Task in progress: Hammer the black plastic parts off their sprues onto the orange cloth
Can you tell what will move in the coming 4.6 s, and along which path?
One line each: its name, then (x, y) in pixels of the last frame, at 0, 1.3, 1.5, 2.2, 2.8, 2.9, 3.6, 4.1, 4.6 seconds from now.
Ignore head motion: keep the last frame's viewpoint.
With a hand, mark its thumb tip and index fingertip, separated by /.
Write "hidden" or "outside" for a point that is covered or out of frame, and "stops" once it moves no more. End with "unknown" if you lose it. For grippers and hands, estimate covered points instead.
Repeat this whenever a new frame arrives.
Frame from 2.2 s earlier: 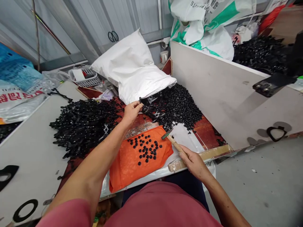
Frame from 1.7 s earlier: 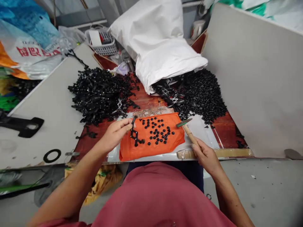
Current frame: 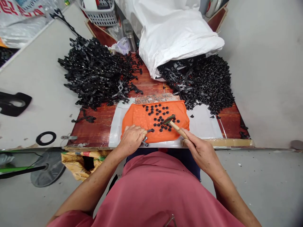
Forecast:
small hammer with green head and wooden handle: (179, 131) (167, 128) (164, 127) (190, 127) (186, 131) (183, 131) (174, 128) (169, 131) (169, 129)
black plastic lattice piece: (145, 139) (152, 143) (154, 136) (146, 131) (149, 134) stops
left hand: (146, 132)/(143, 139) (156, 138)/(153, 140) (156, 137)/(153, 126) (147, 125)/(142, 132) (152, 127)/(147, 134) stops
right hand: (186, 140)/(181, 128) (164, 139)/(161, 133) (161, 139)/(162, 138) (185, 137)/(183, 136) (186, 140)/(183, 135) (186, 140)/(181, 133) (181, 138)/(176, 124) (176, 138)/(169, 126) (176, 138)/(170, 126)

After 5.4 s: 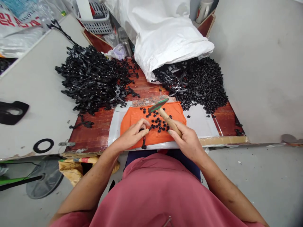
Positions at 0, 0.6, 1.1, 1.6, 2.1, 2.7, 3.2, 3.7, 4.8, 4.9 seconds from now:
small hammer with green head and wooden handle: (172, 124) (171, 125) (184, 133) (182, 144) (178, 136) (179, 134) (173, 137) (174, 137) (195, 130) (195, 129)
black plastic lattice piece: (144, 135) (151, 131) (154, 134) (157, 135) (157, 136) (157, 135) (156, 135) (156, 134) hidden hidden
left hand: (150, 130)/(149, 129) (150, 130)/(152, 121) (150, 128)/(150, 132) (154, 130)/(153, 135) (153, 132)/(152, 134) (154, 130)/(152, 133) (153, 130)/(152, 134) (153, 130)/(152, 134) (106, 52)/(101, 48) (137, 73)/(135, 73)
right hand: (170, 131)/(164, 122) (162, 134)/(164, 132) (183, 142)/(179, 141) (184, 152)/(179, 145) (185, 146)/(179, 133) (183, 144)/(178, 131) (183, 145)/(176, 133) (181, 144)/(175, 132) (198, 137)/(193, 128) (199, 136)/(193, 128)

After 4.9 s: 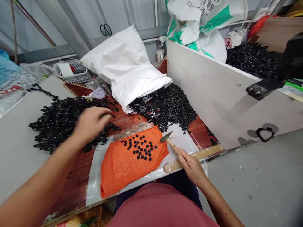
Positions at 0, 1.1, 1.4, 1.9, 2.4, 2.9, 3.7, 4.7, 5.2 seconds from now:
small hammer with green head and wooden handle: (175, 149) (178, 148) (178, 148) (178, 148) (177, 148) (163, 148) (163, 149) (152, 153) (146, 150)
black plastic lattice piece: hidden (132, 123) (125, 154) (130, 158) (131, 159) stops
left hand: (108, 115)/(108, 113) (131, 124)/(129, 130) (122, 155)/(121, 165) (129, 155)/(127, 163) (130, 155)/(130, 162) (129, 155)/(128, 163) (129, 155)/(126, 164) (130, 155)/(129, 162) (131, 154)/(129, 163)

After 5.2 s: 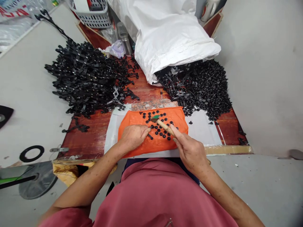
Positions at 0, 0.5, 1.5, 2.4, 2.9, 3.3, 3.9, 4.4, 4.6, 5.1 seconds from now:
small hammer with green head and wooden handle: (169, 129) (178, 128) (168, 134) (178, 131) (182, 137) (177, 137) (172, 140) (172, 138) (172, 139) (180, 136)
black plastic lattice piece: (149, 134) (148, 132) (150, 134) (147, 132) (151, 132) (152, 133) (151, 133) (146, 142) (147, 146) (152, 139)
left hand: (150, 128)/(145, 136) (147, 128)/(140, 135) (150, 129)/(144, 137) (146, 133)/(149, 131) (151, 133)/(150, 135) (153, 135)/(151, 136) (152, 134)/(149, 136) (143, 134)/(148, 129) (144, 145)/(152, 144) (152, 143)/(145, 141)
right hand: (175, 140)/(168, 127) (183, 137)/(179, 124) (177, 141)/(170, 128) (183, 140)/(178, 126) (187, 145)/(182, 131) (184, 147)/(179, 132) (182, 149)/(174, 135) (180, 148)/(173, 135) (179, 147)/(173, 134) (177, 147)/(173, 144)

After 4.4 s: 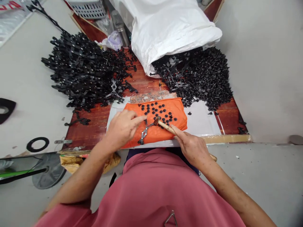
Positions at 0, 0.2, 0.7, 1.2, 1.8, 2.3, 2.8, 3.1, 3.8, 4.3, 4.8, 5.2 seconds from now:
small hammer with green head and wooden handle: (170, 129) (171, 129) (178, 126) (175, 127) (177, 130) (190, 133) (187, 132) (180, 129) (173, 131) (200, 131) (203, 128) (203, 129)
black plastic lattice piece: (144, 133) (146, 137) (151, 130) (161, 140) (155, 146) (155, 134) (156, 134) (156, 134) (156, 133) (120, 98) (72, 51) (72, 51)
left hand: (142, 125)/(147, 120) (143, 136)/(151, 134) (150, 133)/(144, 132) (163, 143)/(161, 139) (157, 134)/(157, 136) (155, 125)/(154, 127) stops
right hand: (178, 138)/(172, 126) (178, 137)/(172, 125) (175, 136)/(171, 133) (169, 137)/(169, 135) (172, 139)/(171, 138) (187, 140)/(184, 138) (189, 140)/(184, 134) (187, 141)/(182, 126) (182, 141)/(176, 128) (202, 138)/(198, 125) (206, 134)/(198, 125) (206, 134)/(195, 128)

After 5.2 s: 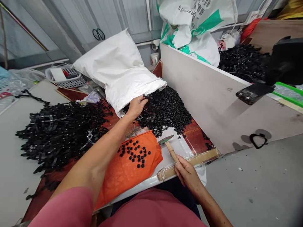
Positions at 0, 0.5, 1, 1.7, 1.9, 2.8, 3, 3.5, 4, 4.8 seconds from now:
small hammer with green head and wooden handle: (173, 155) (174, 154) (152, 160) (139, 166) (139, 169) (166, 163) (168, 166) (168, 165) (168, 167) (151, 171)
black plastic lattice piece: (145, 99) (128, 149) (131, 182) (128, 187) (126, 187) (129, 179) (131, 178) (130, 179) (133, 179) (135, 178)
left hand: (147, 100)/(148, 102) (131, 149)/(131, 152) (135, 178)/(135, 175) (127, 176)/(136, 180) (105, 178)/(133, 178) (130, 170)/(129, 181) (132, 168)/(131, 178) (131, 168)/(130, 178) (134, 169)/(131, 179) (135, 169)/(133, 174)
right hand: (174, 160)/(169, 156) (173, 161)/(170, 157) (148, 171)/(147, 168) (135, 182)/(137, 182) (136, 182)/(141, 186) (168, 174)/(166, 165) (171, 175)/(168, 164) (171, 174)/(168, 164) (171, 175)/(168, 164) (160, 182)/(153, 167)

